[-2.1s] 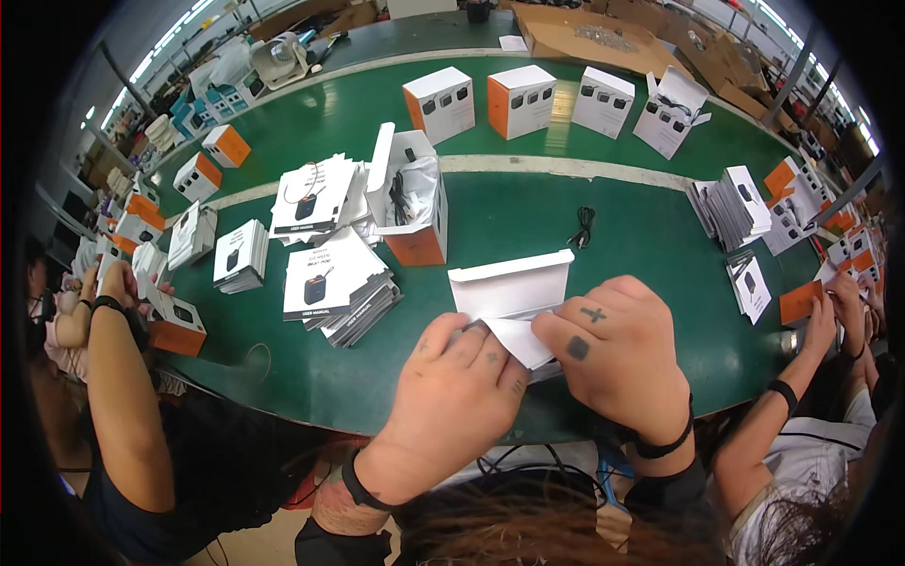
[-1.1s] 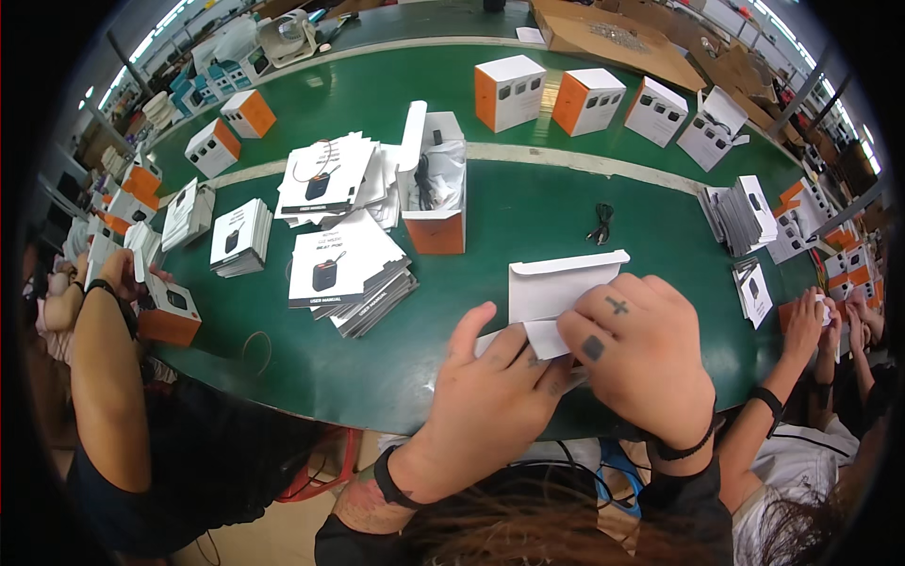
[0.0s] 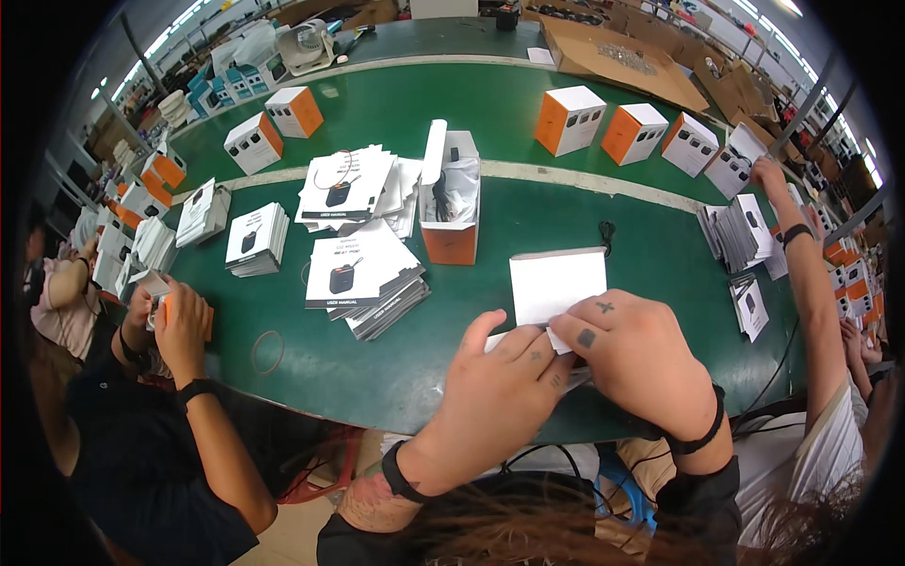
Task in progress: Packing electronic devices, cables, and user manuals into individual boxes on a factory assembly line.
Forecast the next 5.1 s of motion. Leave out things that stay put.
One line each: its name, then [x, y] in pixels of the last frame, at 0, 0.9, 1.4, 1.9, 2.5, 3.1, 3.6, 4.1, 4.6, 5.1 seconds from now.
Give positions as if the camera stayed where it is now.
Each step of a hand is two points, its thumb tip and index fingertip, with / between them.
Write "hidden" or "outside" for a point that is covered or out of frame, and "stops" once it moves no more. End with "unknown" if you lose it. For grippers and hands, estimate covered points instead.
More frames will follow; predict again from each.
white and orange product box: [557, 311] [570, 319] [553, 317] [547, 326] [551, 321] [544, 325] [553, 340] [543, 335] [528, 332] [555, 345]
white user manual: [557, 340] [559, 331] [548, 333] [526, 338] hidden hidden hidden hidden hidden hidden
left hand: [553, 389]/[565, 362] [557, 388]/[566, 355] [549, 391]/[554, 362] [512, 378]/[465, 308] [515, 368]/[521, 335] [515, 361]/[499, 348] [521, 350]/[495, 297] [517, 386]/[523, 358] [518, 374]/[531, 355] [539, 413]/[542, 343]
right hand: [581, 352]/[570, 330] [588, 342]/[579, 327] [576, 351]/[572, 337] [540, 406]/[544, 343] [524, 375]/[537, 347] [542, 375]/[549, 344] [565, 340]/[564, 299] [552, 382]/[552, 354] [549, 376]/[544, 340] [557, 405]/[569, 355]

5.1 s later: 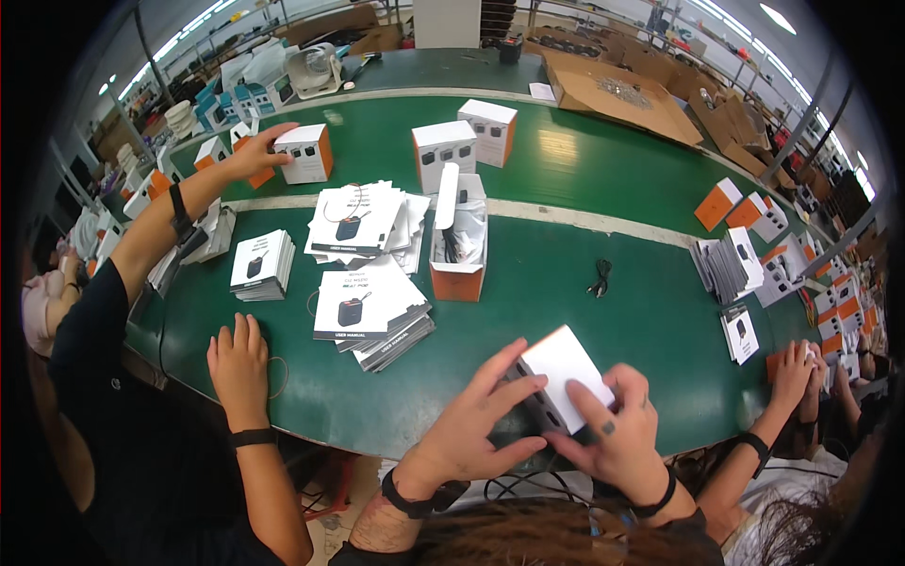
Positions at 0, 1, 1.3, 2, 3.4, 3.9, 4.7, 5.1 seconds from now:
white and orange product box: [563, 379] [765, 210] stops
white and orange product box: [458, 238] [483, 235] [540, 365] [535, 355] stops
white user manual: [352, 303] [352, 303] [352, 303] [341, 302] [514, 439] [508, 434] [516, 434] [499, 439]
left hand: [542, 441]/[547, 376] [483, 449]/[484, 424] [408, 410]/[398, 383] [323, 314]/[309, 306] [494, 474]/[507, 437] [488, 439]/[498, 417] [490, 435]/[508, 418] [496, 444]/[491, 410]
right hand: [558, 433]/[571, 387] [487, 283]/[500, 256] [512, 413]/[519, 400] [505, 447]/[488, 425] [518, 456]/[513, 438] [513, 444]/[521, 408] [517, 436]/[520, 396] [530, 435]/[534, 430]

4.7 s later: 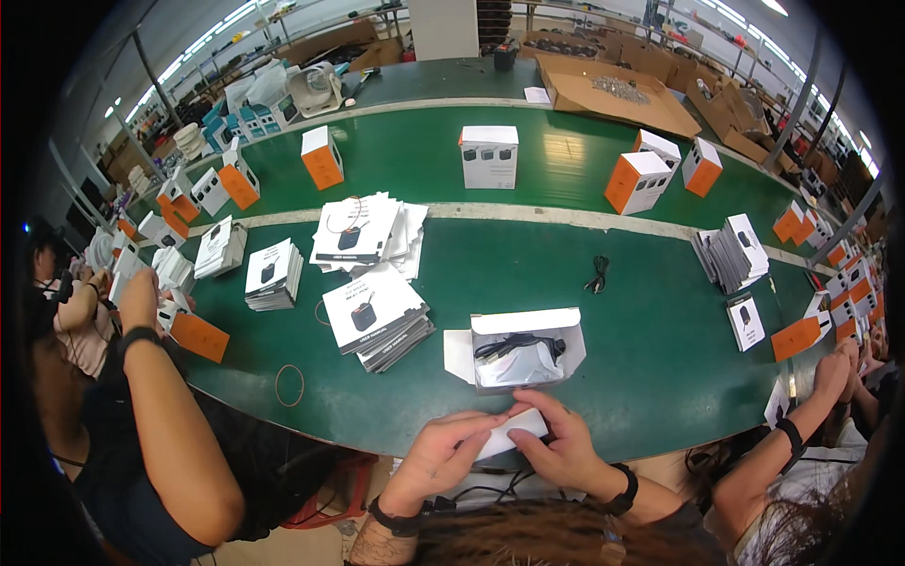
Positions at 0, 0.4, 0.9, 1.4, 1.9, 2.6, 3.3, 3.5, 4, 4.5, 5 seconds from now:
white and orange product box: [519, 350] [519, 350] [519, 350] [519, 350] [516, 343] [506, 334] [492, 316] [499, 319] [494, 326] [501, 337] [501, 334]
white user manual: [511, 432] [493, 437] [513, 453] [591, 446] [535, 361] [521, 352] [503, 337] [496, 342] [503, 350] [497, 348] [496, 351]
left hand: [485, 434]/[503, 416] [491, 442]/[486, 409] [494, 459]/[496, 443] [511, 454]/[509, 439] [517, 404]/[513, 373] [483, 390]/[483, 361] [489, 378]/[486, 356] [497, 387]/[493, 370] [500, 399]/[497, 383] [500, 399]/[499, 385] [497, 401]/[498, 392]
right hand: [513, 435]/[514, 394] [524, 433]/[527, 428] [526, 454]/[520, 446] [595, 437]/[601, 412] [568, 365]/[557, 356] [551, 356]/[528, 344] [522, 329]/[517, 321] [515, 339]/[512, 326] [520, 348]/[499, 335] [519, 358]/[511, 346] [525, 354]/[511, 344]

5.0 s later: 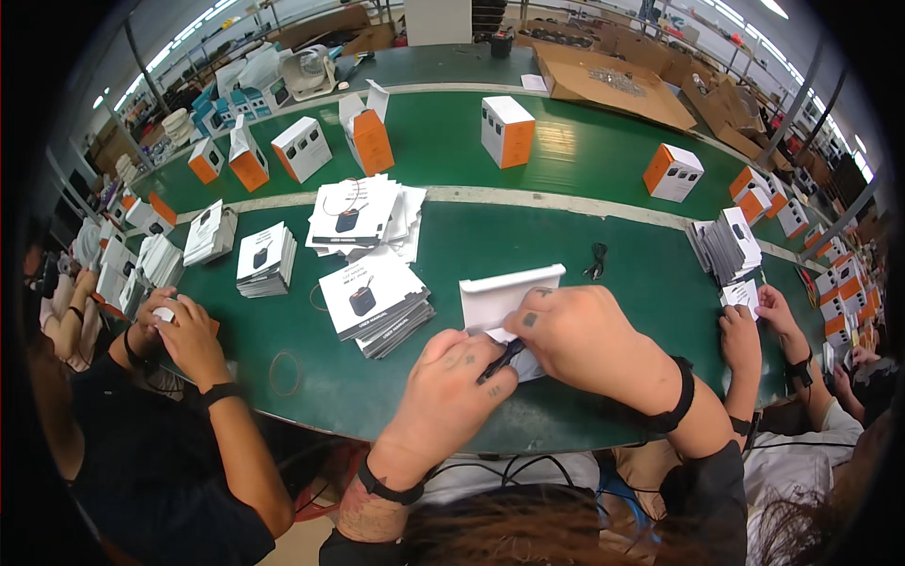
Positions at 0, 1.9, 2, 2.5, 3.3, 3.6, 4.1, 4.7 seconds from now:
white and orange product box: [509, 318] [532, 345] [528, 348] [525, 328] [520, 103] [702, 176] stops
white and orange product box: [368, 134] [368, 134] [368, 134] [368, 134] [368, 134] [523, 127] [427, 393] [472, 363]
left hand: [504, 386]/[506, 376] [499, 378]/[515, 362] [498, 381]/[514, 365] [505, 378]/[526, 359] [495, 352]/[489, 320] [521, 355]/[519, 333] [508, 351]/[490, 300] [483, 322]/[463, 309]
right hand: [533, 339]/[519, 328] [551, 380]/[542, 351] [553, 383]/[540, 357] [550, 382]/[542, 343] [543, 167]/[555, 134] [542, 139]/[566, 131] [571, 365]/[587, 278] [516, 398]/[504, 359]

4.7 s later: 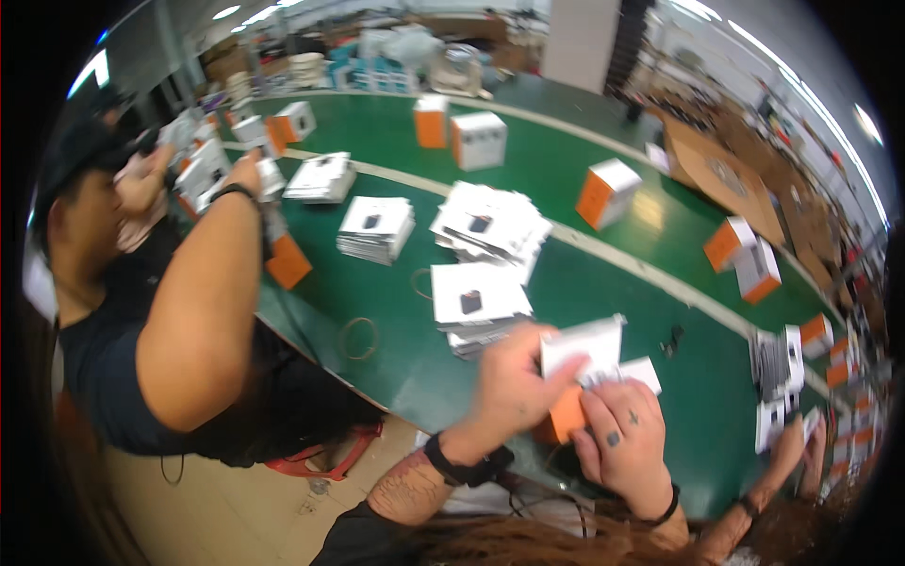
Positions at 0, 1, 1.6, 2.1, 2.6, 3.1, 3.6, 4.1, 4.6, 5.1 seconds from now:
white and orange product box: [587, 385] [610, 365] stops
white user manual: [471, 293] [471, 293] [461, 286] [459, 284] [455, 283] [454, 306] [552, 479] [554, 462] [548, 473] [555, 455]
left hand: [573, 357]/[559, 339] [539, 357]/[545, 338] [465, 306]/[433, 279] [446, 297]/[422, 271] [427, 281]/[422, 269] [416, 300]/[421, 282] [548, 451]/[558, 445] [542, 449]/[557, 443] [537, 451]/[547, 443] [542, 458]/[553, 444]
right hand: [575, 434]/[582, 395] [579, 423]/[593, 371] [605, 443]/[608, 436] [595, 436]/[596, 428] [591, 436]/[594, 429] [597, 441]/[600, 431] [569, 493]/[560, 478] [553, 475]/[562, 457] [548, 506]/[560, 488] [553, 461]/[571, 449]

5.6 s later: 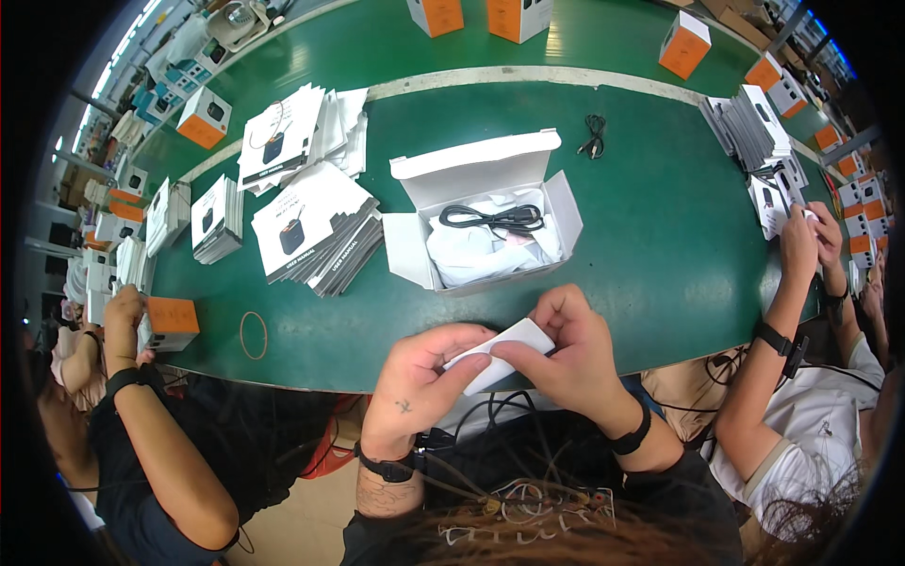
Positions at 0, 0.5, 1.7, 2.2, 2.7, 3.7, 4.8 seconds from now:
white user manual: [501, 355] [499, 355] [518, 366] [520, 204] [470, 228] [467, 241] [506, 229]
left hand: [485, 360]/[492, 337] [482, 357]/[488, 336] [491, 368]/[498, 359] [461, 313]/[397, 255] [501, 288]/[449, 196] [498, 290]/[449, 202] [495, 296]/[454, 205]
right hand: [498, 348]/[533, 320] [503, 352]/[518, 334] [537, 360]/[540, 353] [532, 223]/[539, 203] [478, 232]/[506, 222] [472, 252]/[482, 240] [565, 227]/[539, 215]

